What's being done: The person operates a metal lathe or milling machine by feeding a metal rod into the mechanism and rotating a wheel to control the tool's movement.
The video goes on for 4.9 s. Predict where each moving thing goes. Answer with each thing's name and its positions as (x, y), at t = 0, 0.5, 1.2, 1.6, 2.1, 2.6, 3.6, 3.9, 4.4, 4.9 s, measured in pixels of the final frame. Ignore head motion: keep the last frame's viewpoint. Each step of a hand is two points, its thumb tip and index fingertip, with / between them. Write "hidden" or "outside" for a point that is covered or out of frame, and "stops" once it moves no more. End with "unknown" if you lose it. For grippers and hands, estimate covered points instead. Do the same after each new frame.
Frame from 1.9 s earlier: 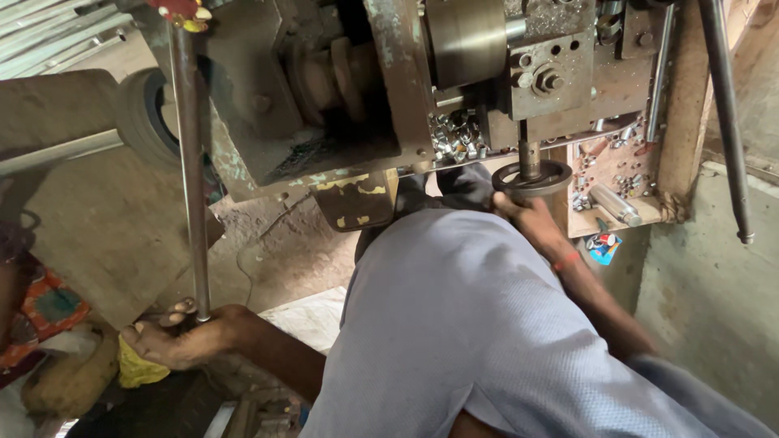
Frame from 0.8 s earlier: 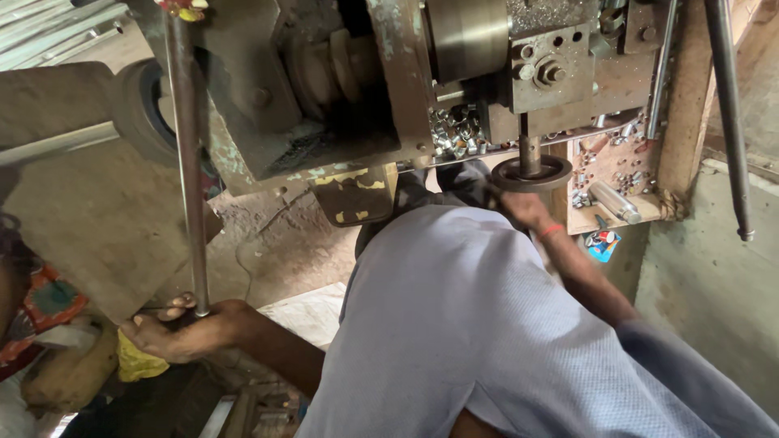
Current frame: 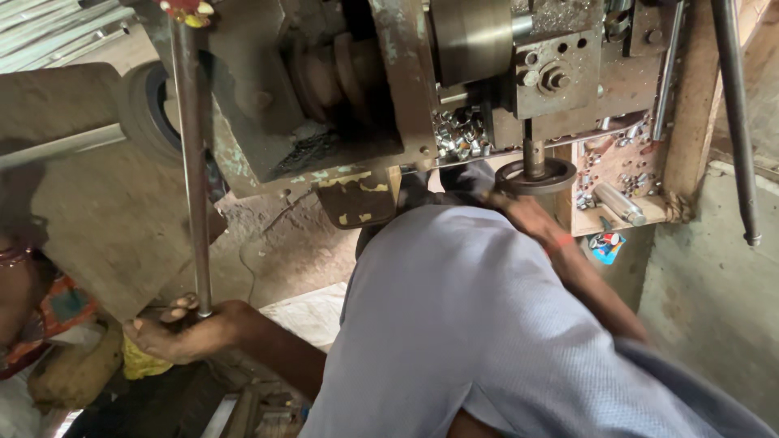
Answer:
left hand: (147, 336)/(127, 319) (173, 304)/(142, 321) (166, 311)/(143, 317) (146, 327)/(128, 309) (181, 307)/(149, 322) (181, 303)/(140, 321) (151, 335)/(132, 319) (173, 304)/(148, 321) (155, 335)/(138, 323) (171, 305)/(140, 325)
right hand: (509, 200)/(509, 199) (536, 180)/(529, 187) (608, 155)/(574, 189) (509, 189)/(509, 184) (507, 200)/(509, 197) (531, 200)/(520, 196) (611, 155)/(563, 167) (525, 185)/(522, 188) (512, 205)/(510, 207) (519, 202)/(505, 210)

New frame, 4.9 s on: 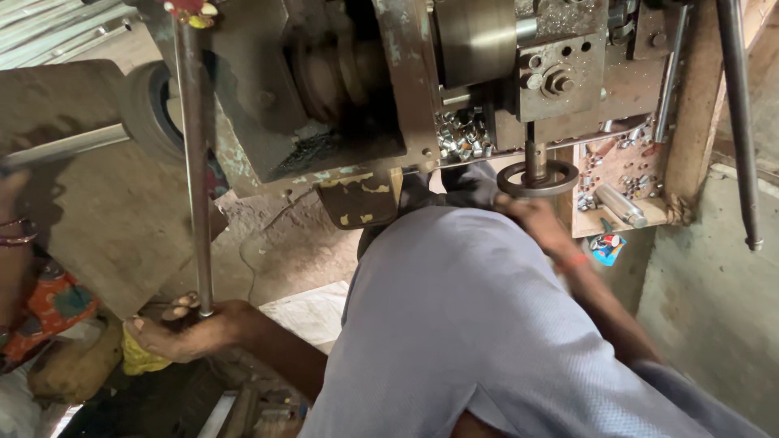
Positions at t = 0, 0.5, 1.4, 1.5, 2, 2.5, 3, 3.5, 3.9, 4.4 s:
left hand: (173, 303)/(141, 323) (160, 316)/(138, 315) (173, 307)/(146, 318) (168, 316)/(140, 318) (190, 300)/(155, 319) (159, 320)/(130, 325) (177, 303)/(149, 318) (168, 313)/(145, 316) (162, 325)/(135, 320) (195, 299)/(162, 327)
right hand: (520, 204)/(507, 211) (561, 178)/(536, 192) (541, 180)/(537, 191) (506, 194)/(510, 181) (514, 195)/(510, 194) (536, 195)/(519, 202) (587, 173)/(551, 175) (612, 161)/(559, 169) (508, 188)/(508, 177) (513, 197)/(507, 189)

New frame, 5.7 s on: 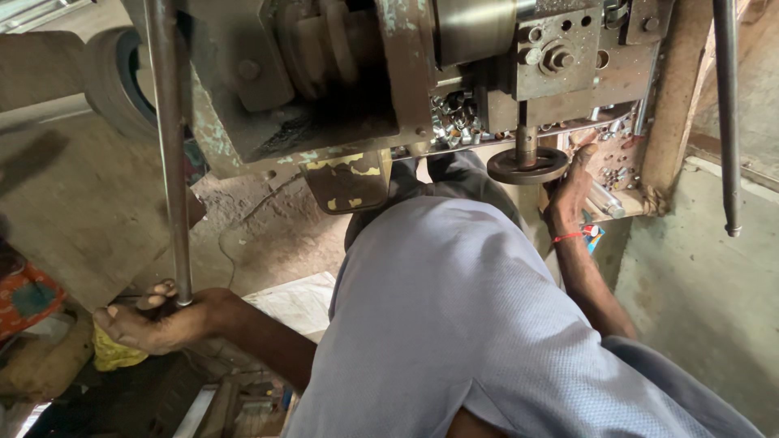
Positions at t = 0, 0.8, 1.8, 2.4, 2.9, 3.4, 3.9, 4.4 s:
long steel lever with knob: (172, 144) (173, 145) (175, 143) (178, 149) (180, 148) (176, 146) (189, 142) (208, 141)
left hand: (124, 311)/(111, 307) (137, 310)/(101, 327) (122, 317)/(92, 319) (145, 297)/(116, 314) (139, 309)/(111, 313) (148, 292)/(116, 312) (169, 289)/(143, 310) (203, 297)/(181, 300)
right hand: (593, 149)/(545, 160) (530, 168)/(525, 164) (515, 176)/(511, 174) (596, 146)/(551, 158) (527, 168)/(514, 182) (515, 198)/(511, 196) (495, 184)/(489, 178) (495, 176)/(490, 161)

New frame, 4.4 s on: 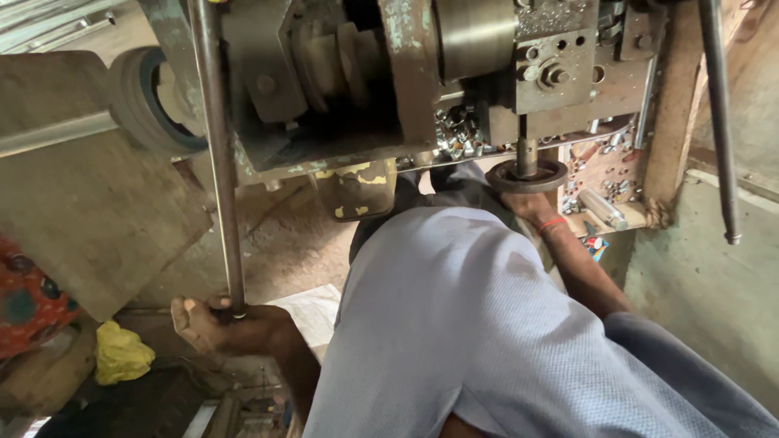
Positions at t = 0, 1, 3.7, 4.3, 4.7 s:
round metal handwheel: (528, 175) (548, 222) stops
long steel lever with knob: (222, 152) (238, 177) (264, 203) (261, 198) (270, 208)
left hand: (213, 301)/(192, 304) (207, 300)/(189, 287) (236, 286)/(219, 279) (233, 296)/(221, 282) (256, 323)/(238, 288)
right hand: (497, 187)/(492, 173) outside unknown

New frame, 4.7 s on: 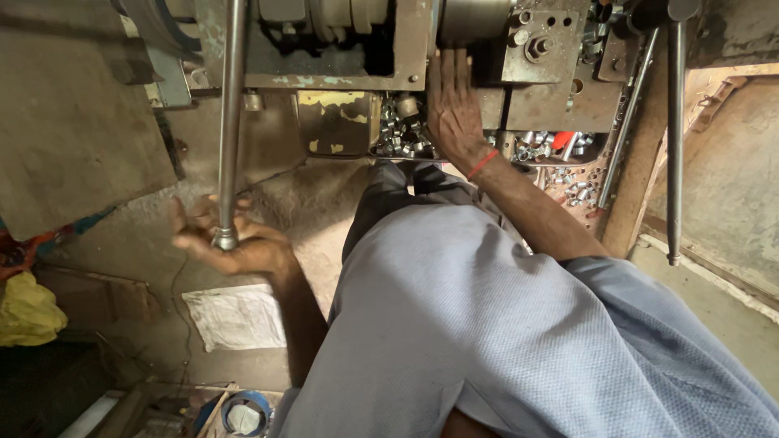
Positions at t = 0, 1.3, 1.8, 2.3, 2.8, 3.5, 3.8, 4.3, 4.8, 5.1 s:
long steel lever with knob: (231, 103) (148, 51) stops
left hand: (185, 239)/(176, 202) (397, 75)/(427, 71) (388, 76)/(422, 67) (392, 69)/(431, 67) (402, 75)/(421, 75) (388, 82)/(413, 75) (395, 82)/(417, 68) (397, 79)/(419, 71) (399, 77)/(417, 71) (388, 78)/(418, 69)
right hand: (444, 100)/(436, 50) (415, 70)/(413, 35) (414, 90)/(421, 41) (413, 79)/(420, 51) (433, 116)/(426, 83) (419, 89)/(421, 50) (426, 120)/(428, 75) (421, 103)/(432, 61) (423, 104)/(424, 60) (424, 106)/(430, 65)

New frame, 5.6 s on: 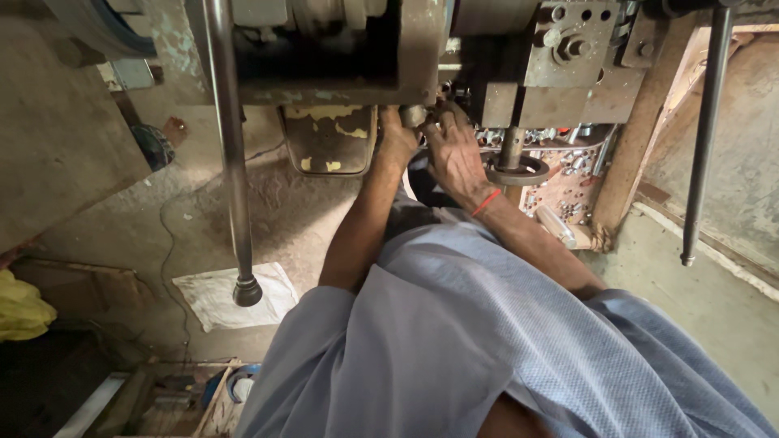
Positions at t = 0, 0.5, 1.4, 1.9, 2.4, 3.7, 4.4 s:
round metal handwheel: (512, 169) (512, 169) (512, 169) (507, 171) (510, 167) (536, 141) (518, 110)
long steel lever with knob: (230, 128) (230, 128) (230, 128) (256, 130) (172, 83) (100, 13) (104, 33)
left hand: (387, 76)/(410, 66) (370, 97)/(389, 84) (308, 221)/(274, 212) (198, 299)/(193, 246) (66, 285)/(54, 255) outside outside
right hand: (433, 151)/(424, 119) (423, 153)/(421, 128) (533, 208)/(533, 205) (461, 174)/(464, 163) (449, 156)/(452, 158) (511, 178)/(503, 171) (544, 165)/(512, 162)

